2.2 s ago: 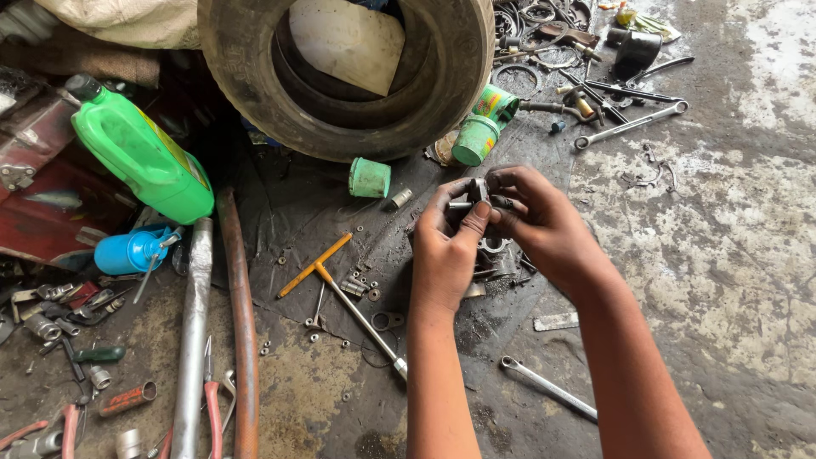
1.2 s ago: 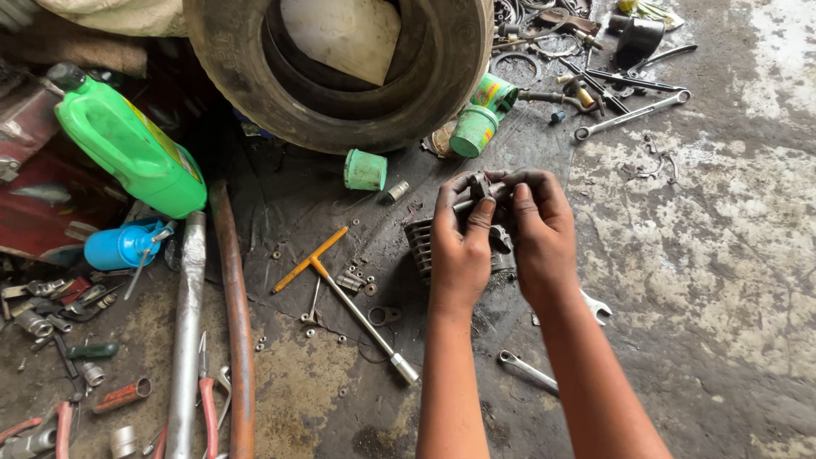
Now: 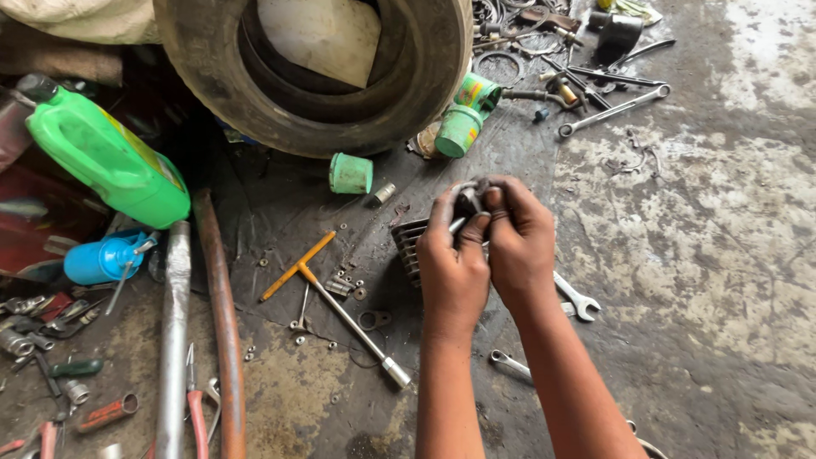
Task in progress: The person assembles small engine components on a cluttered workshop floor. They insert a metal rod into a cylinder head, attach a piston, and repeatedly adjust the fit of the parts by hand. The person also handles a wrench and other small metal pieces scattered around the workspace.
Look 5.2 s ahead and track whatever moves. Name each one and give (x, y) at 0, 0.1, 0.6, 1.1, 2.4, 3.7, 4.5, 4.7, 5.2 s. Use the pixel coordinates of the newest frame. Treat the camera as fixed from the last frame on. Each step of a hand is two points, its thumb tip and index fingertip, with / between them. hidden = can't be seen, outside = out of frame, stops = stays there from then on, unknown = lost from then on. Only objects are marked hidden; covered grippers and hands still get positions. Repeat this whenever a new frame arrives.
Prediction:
small metal crankshaft-like part with offset pin: (471, 204) (473, 202) (441, 223) (458, 213) (491, 217) (518, 202) (520, 205) (512, 205) (475, 219)
left hand: (483, 211)/(473, 184) (484, 208)/(476, 183) (451, 228)/(443, 203) (454, 217)/(452, 203) (434, 214)/(468, 226) (491, 235)/(506, 188) (504, 230)/(512, 186) (489, 240)/(505, 185) (449, 253)/(471, 195)
right hand: (491, 192)/(481, 191) (495, 191)/(482, 186) (471, 208)/(454, 204) (493, 209)/(474, 198) (504, 214)/(495, 200) (534, 200)/(473, 182) (528, 216)/(480, 179) (511, 214)/(476, 179) (476, 233)/(449, 176)

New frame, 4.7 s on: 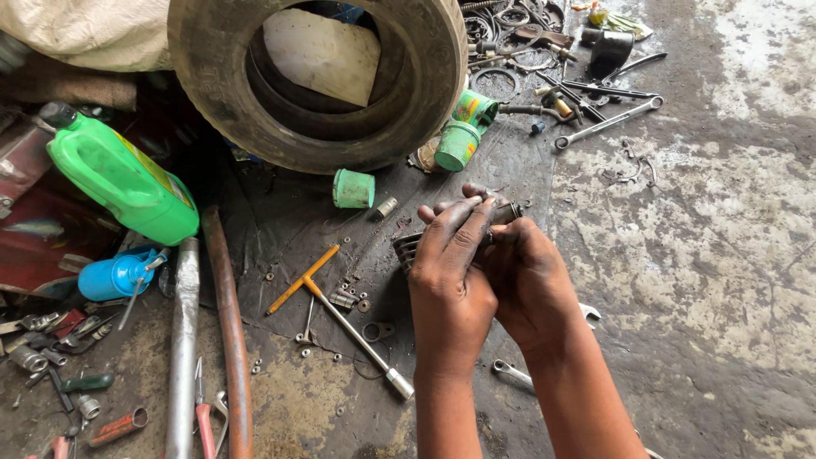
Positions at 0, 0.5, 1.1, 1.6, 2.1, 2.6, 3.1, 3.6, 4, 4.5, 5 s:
small metal crankshaft-like part with offset pin: (498, 217) (462, 231) (438, 215) (418, 213) (457, 215) (479, 221) (489, 206) (503, 212) (503, 204) (503, 208) (415, 208)
left hand: (476, 251)/(489, 198) (437, 265)/(456, 208) (434, 232)/(415, 177) (402, 224)/(419, 192) (438, 226)/(435, 175) (459, 229)/(455, 175) (477, 219)/(482, 183) (487, 226)/(493, 193) (491, 220)/(496, 187) (489, 223)/(502, 199) (388, 217)/(419, 220)
right hand: (498, 225)/(464, 192) (463, 245)/(436, 190) (466, 228)/(453, 186) (442, 244)/(433, 194) (464, 235)/(452, 197) (488, 228)/(472, 192) (501, 221)/(477, 202) (512, 222)/(486, 206) (517, 222)/(476, 203) (514, 224)/(481, 198) (539, 211)/(525, 170)

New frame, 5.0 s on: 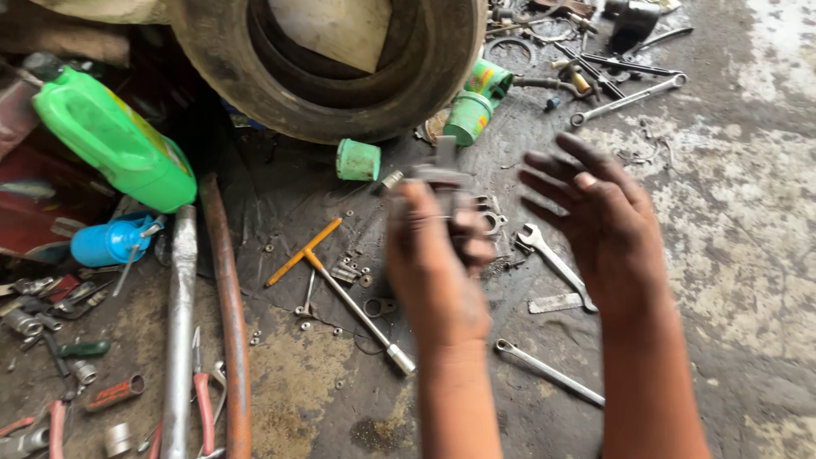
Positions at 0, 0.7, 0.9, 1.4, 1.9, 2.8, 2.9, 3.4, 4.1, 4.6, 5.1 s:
small metal crankshaft-like part with offset pin: (441, 179) (383, 220) (382, 217) (376, 219) (368, 226) (393, 238) (405, 234) (424, 219) (424, 218) (427, 217) (432, 210)
flat metal blade strip: (555, 303) (542, 308) (537, 306) (500, 213) (401, 231) (412, 253) (420, 247) (453, 218) (455, 223) (453, 231) (471, 215)
left hand: (412, 187)/(443, 192) (349, 224)/(377, 196) (346, 220)/(381, 190) (349, 222)/(373, 207) (335, 217)/(371, 198) (353, 212)/(387, 213) (366, 202)/(393, 200) (392, 210)/(429, 178) (401, 214)/(410, 191) (401, 212)/(408, 200) (403, 207)/(419, 193)
right hand: (570, 188)/(555, 145) (551, 317)/(552, 281) (550, 318)/(550, 289) (507, 228)/(524, 227) (422, 237)/(426, 236) (431, 265)/(426, 254) (427, 265)/(423, 255) (471, 221)/(479, 247) (465, 224)/(473, 251) (460, 236)/(465, 254) (453, 239)/(457, 250)

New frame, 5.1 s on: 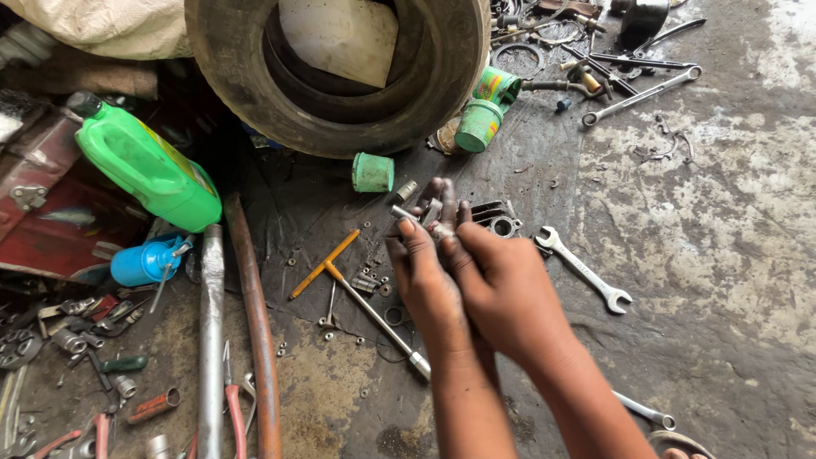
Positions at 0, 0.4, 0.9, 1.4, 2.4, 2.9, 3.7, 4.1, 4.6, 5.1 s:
small metal crankshaft-like part with offset pin: (430, 222) (453, 210) (447, 205) (439, 214) (505, 194) (511, 189) (501, 197) (494, 196) (506, 199) (527, 197)
flat metal blade strip: (462, 225) (476, 211) (468, 221) (504, 215) (684, 342) stops
left hand: (400, 220)/(417, 206) (414, 210)/(457, 175) (425, 203)/(436, 190) (410, 215)/(429, 188) (487, 210)/(498, 175) (503, 208)/(503, 179) (498, 211)/(488, 193) (487, 212)/(480, 191) (504, 213)/(492, 191) (522, 212)/(505, 188)
right hand: (451, 249)/(456, 260) (496, 211)/(498, 239) (481, 217)/(490, 239) (521, 206)/(508, 212) (514, 213)/(523, 197) (531, 203)/(535, 192) (527, 227)/(528, 205) (527, 238)/(523, 217) (526, 220)/(525, 196) (545, 212)/(542, 193)

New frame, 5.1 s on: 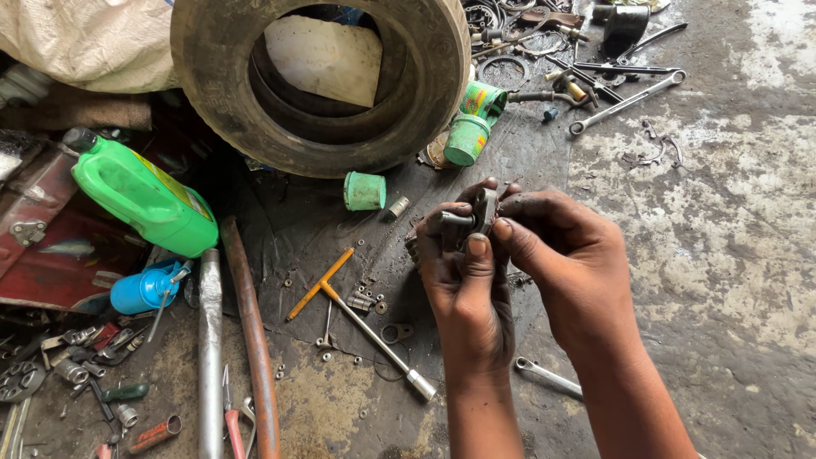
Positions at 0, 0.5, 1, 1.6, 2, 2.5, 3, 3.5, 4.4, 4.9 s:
small metal crankshaft-like part with offset pin: (483, 217) (487, 217) (445, 232) (449, 235) (450, 227) (435, 225) (420, 230) (417, 256) (421, 243) (412, 242)
left hand: (477, 233)/(461, 208) (489, 233)/(472, 213) (424, 246)/(426, 217) (447, 246)/(440, 223) (451, 239)/(439, 225) (445, 236)/(428, 235) (427, 237)/(411, 241) (407, 247)/(413, 236) (415, 260)/(417, 212) (421, 259)/(411, 220)
right hand: (503, 231)/(499, 212) (511, 237)/(514, 231) (577, 266)/(562, 282) (469, 262)/(469, 228) (468, 257)/(466, 226) (462, 247)/(449, 225) (461, 239)/(441, 234) (581, 204)/(576, 202) (578, 205)/(562, 202) (578, 203)/(559, 201)

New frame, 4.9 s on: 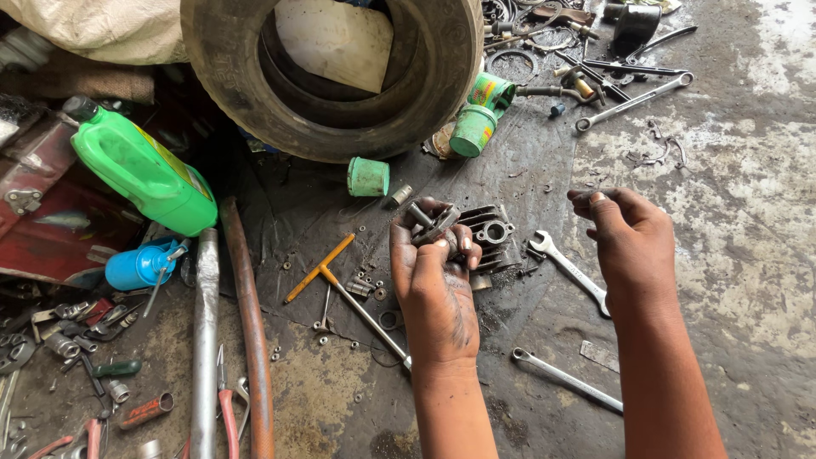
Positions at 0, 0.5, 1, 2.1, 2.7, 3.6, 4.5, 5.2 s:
small metal crankshaft-like part with offset pin: (436, 227) (433, 226) (431, 227) (437, 227) (466, 208) (510, 216) (479, 219) (474, 211)
left hand: (445, 245)/(436, 205) (444, 234)/(432, 206) (441, 249)/(427, 211) (424, 249)/(421, 194) (472, 238)/(466, 182) (518, 231)/(508, 195) (482, 227)/(481, 199) (471, 226)/(473, 195)
right hand: (597, 198)/(578, 196) (592, 201)/(574, 199) (594, 201)/(574, 201) (542, 208)/(532, 201) (489, 229)/(488, 206) (537, 227)/(531, 220) (656, 198)/(615, 207) (488, 231)/(486, 212)

